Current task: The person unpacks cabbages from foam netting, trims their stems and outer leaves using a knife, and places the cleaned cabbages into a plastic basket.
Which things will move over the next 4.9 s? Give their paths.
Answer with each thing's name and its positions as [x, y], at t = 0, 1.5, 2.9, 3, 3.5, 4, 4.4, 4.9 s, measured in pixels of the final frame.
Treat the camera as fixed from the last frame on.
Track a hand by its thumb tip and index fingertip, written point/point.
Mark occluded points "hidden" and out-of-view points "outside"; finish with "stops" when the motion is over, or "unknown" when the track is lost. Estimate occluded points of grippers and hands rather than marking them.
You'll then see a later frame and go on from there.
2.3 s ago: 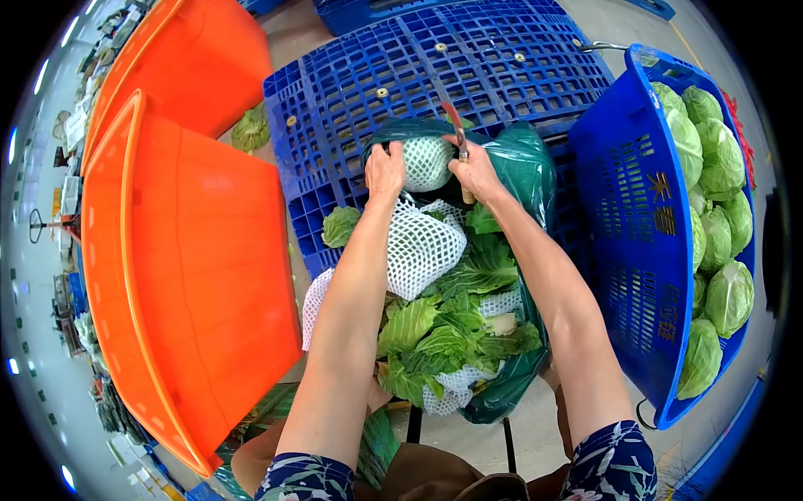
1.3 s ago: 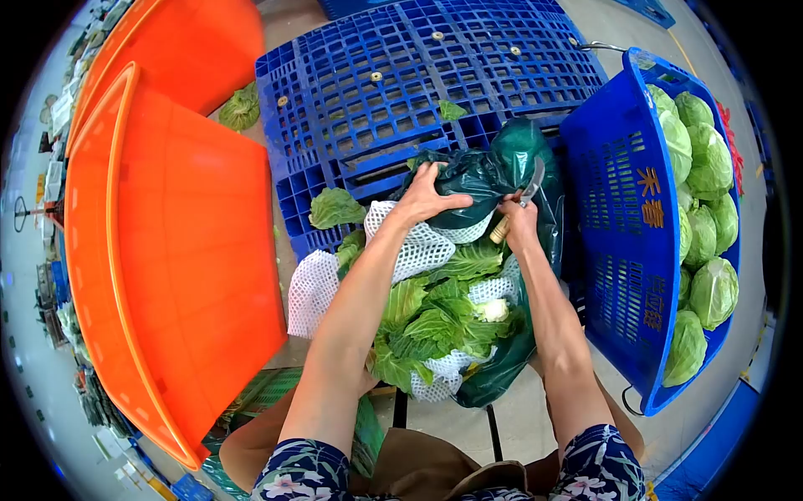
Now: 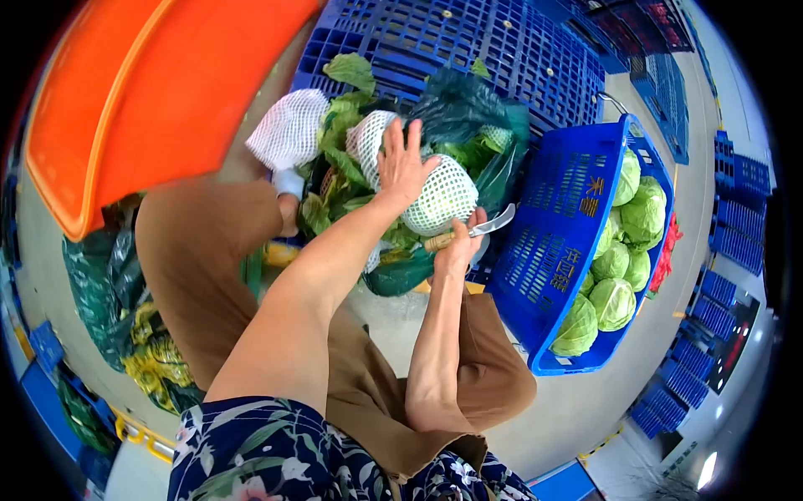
curved knife with wooden handle: [472, 230] [465, 197] [460, 245] [456, 244] [471, 241] [467, 199] [457, 206] [445, 215]
green cabbage: [439, 195] [425, 188] [430, 213] [406, 215] [409, 206] [380, 199] [376, 246] [379, 256]
white foam net: [439, 195] [411, 204] [398, 181] stops
white foam net: [369, 144] [369, 144] hidden hidden hidden hidden [376, 199] [393, 206]
left hand: [435, 159]/[415, 123] [388, 158]/[383, 159] [426, 197]/[419, 189] [461, 220]/[455, 207] [436, 204]/[432, 180] [378, 191]/[371, 162] [380, 272]/[368, 216] [391, 269]/[354, 222]
right hand: [455, 220]/[477, 207] [449, 196]/[458, 184] [443, 241]/[457, 221] [434, 243]/[446, 224] [459, 227]/[462, 219] [456, 189]/[453, 190] [378, 234]/[408, 210] [424, 218]/[427, 224]

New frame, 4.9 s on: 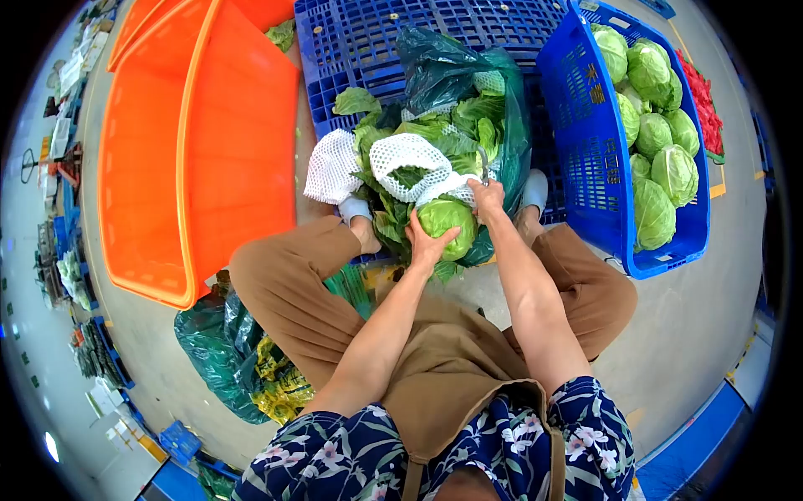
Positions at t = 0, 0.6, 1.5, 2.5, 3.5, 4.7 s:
curved knife with wooden handle: [484, 169] [466, 198] hidden hidden hidden [564, 150]
green cabbage: [445, 227] [442, 238] [428, 207] [389, 213] [526, 164] [662, 116]
white foam net: [448, 188] [441, 198] [453, 154] [465, 133] [467, 145] [467, 145]
left hand: [459, 232]/[414, 210] [435, 227]/[413, 224] [450, 199]/[402, 182] [354, 205]/[380, 199] [506, 203]/[511, 189] [477, 124]/[478, 120]
right hand: [469, 180]/[475, 185] [449, 214]/[464, 209] [456, 171]/[467, 164] [465, 150]/[475, 152] [561, 217]/[540, 200] [542, 143]/[544, 133]

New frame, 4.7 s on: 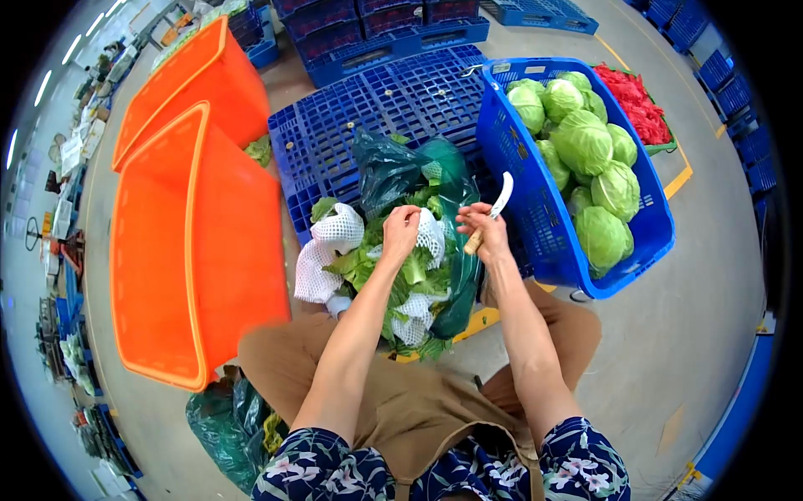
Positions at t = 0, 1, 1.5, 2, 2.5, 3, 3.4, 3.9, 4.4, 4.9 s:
curved knife with wooden handle: [493, 213] [467, 171] [445, 183] [391, 257] [431, 204] [404, 243] [404, 232] [404, 233] [429, 227] [418, 208]
green cabbage: [432, 173] [445, 162] [420, 190] [380, 267] [379, 270] [376, 262] [379, 254] [383, 245] [373, 240] [375, 231]
white foam net: [432, 173] [445, 162] [420, 190] [380, 267] [380, 270] [377, 262] [385, 255] [385, 254] [405, 255] [409, 259]
left hand: [416, 214]/[418, 211] [438, 148]/[440, 157] [414, 176]/[389, 189] [367, 265]/[373, 270] [362, 270]/[364, 286] [387, 247]/[393, 248] [389, 254]/[374, 239] [389, 231]/[383, 221] [359, 222]/[356, 227] [399, 256]/[364, 228]
right hand: [472, 214]/[473, 205] [458, 182]/[456, 175] [443, 200]/[438, 198] [397, 268]/[393, 262] [436, 222]/[441, 204] [391, 268]/[398, 251] [399, 253]/[405, 250] [404, 249]/[408, 240] [427, 245]/[430, 241] [374, 232]/[378, 213]

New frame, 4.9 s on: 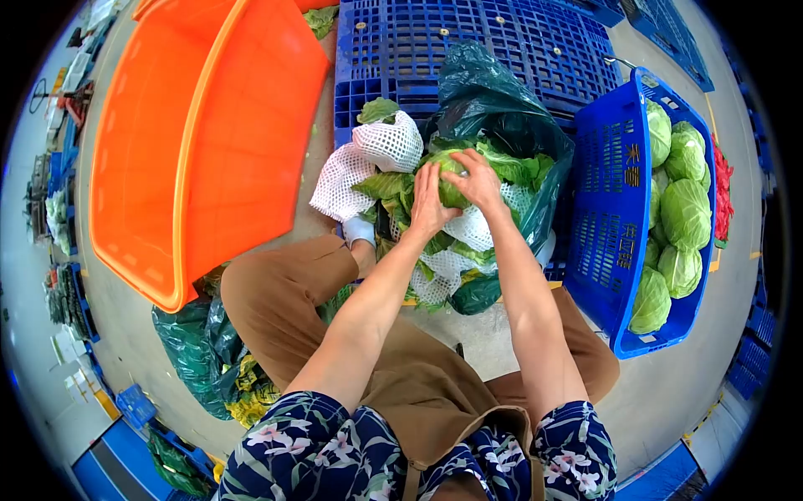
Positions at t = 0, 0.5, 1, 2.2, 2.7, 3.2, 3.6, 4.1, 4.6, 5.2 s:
curved knife with wooden handle: [498, 167] [496, 140] [512, 145] [487, 181] [487, 168] [482, 182] [489, 179] [488, 191] [518, 161] [493, 168]
green cabbage: [449, 178] [469, 163] [477, 167] [459, 203] [460, 198] [460, 200] [466, 195] [453, 188] [451, 198] [453, 207]
white foam net: [469, 223] [473, 193] [467, 200] [442, 237] [459, 245] [443, 234] [473, 236] stops
left hand: [458, 212]/[433, 163] [465, 182]/[458, 159] [437, 185]/[439, 171] [486, 249]/[483, 245] [446, 231]/[441, 225] [486, 244]/[485, 237] [471, 218]/[469, 178] [447, 195]/[433, 163] [449, 210]/[436, 174] [445, 230]/[433, 196]
right hand: [444, 175]/[456, 153] [483, 150]/[483, 146] [501, 149]/[495, 154] [465, 198]/[486, 190] [468, 190]/[475, 189] [469, 211]/[489, 193] [479, 208]/[491, 195] [461, 207]/[484, 188] [516, 182]/[519, 177] [467, 198]/[482, 172]

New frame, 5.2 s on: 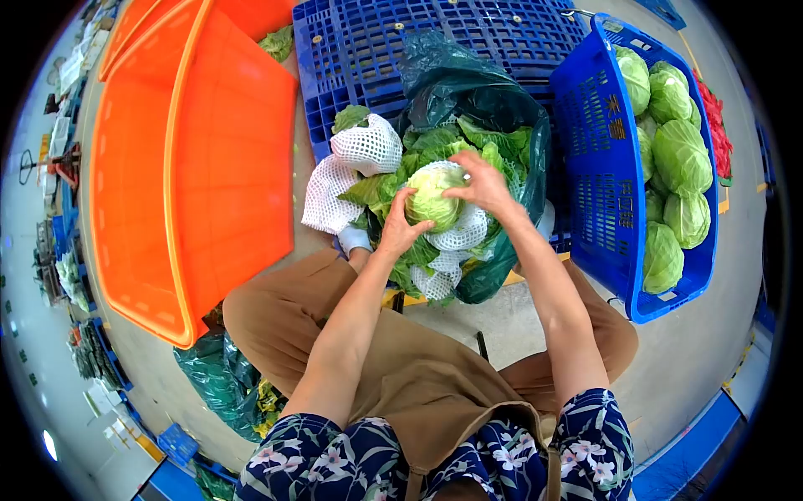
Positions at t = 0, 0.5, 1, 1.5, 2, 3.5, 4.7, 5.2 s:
curved knife with wooden handle: [469, 152] [450, 162] [503, 158] [475, 194] [534, 190] [536, 200] hidden [511, 233]
green cabbage: [434, 199] [435, 203] [410, 194] [413, 206] [392, 236] [416, 271] [693, 270] [683, 272]
white foam net: [460, 225] [460, 225] [460, 225] [459, 221] [466, 222] [452, 195] stops
left hand: [432, 224]/[414, 192] [442, 226]/[418, 195] [410, 193]/[390, 178] [392, 212]/[401, 192] [367, 257]/[412, 233] [412, 316]/[434, 286] [705, 301]/[718, 265] [413, 213]/[405, 201]
right hand: [445, 188]/[455, 158] [443, 160]/[453, 164] [484, 164]/[495, 172] [457, 193]/[459, 194] [504, 210]/[521, 208] [515, 189]/[510, 186] [494, 270]/[500, 267] [492, 242]/[493, 244]

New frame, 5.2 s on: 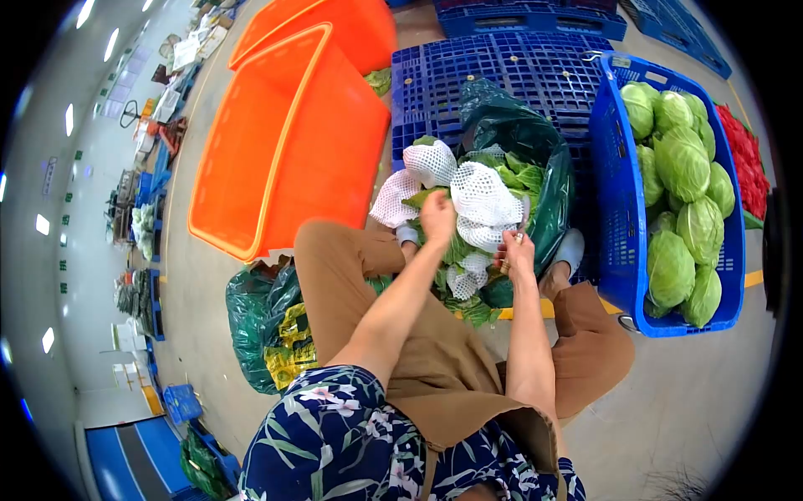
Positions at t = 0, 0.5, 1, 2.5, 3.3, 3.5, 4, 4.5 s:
curved knife with wooden handle: [522, 228] [531, 206] [516, 215] [533, 202] [533, 200] [531, 197] [550, 141] [501, 235]
dark green plastic bag: [521, 144] [521, 144] [521, 144] [513, 160] [509, 152] [520, 156] [517, 163] [506, 208]
white foam net: [484, 200] [484, 200] [484, 206] [518, 231] stops
pinkish-white foam net: [395, 199] [395, 199] [404, 176] hidden hidden hidden hidden hidden
left hand: [446, 200]/[442, 193] [387, 170]/[373, 184] [432, 157]/[427, 155] [417, 204]/[422, 195] [462, 211]/[459, 208] [502, 230]/[504, 227] [498, 217]/[493, 224] [451, 222]/[456, 217]
right hand: [505, 232]/[507, 237] [514, 217]/[518, 220] [501, 226]/[507, 226] [527, 209]/[539, 201] [528, 207]/[539, 200] [526, 207]/[541, 197] [545, 154]/[552, 149] [495, 248]/[501, 251]

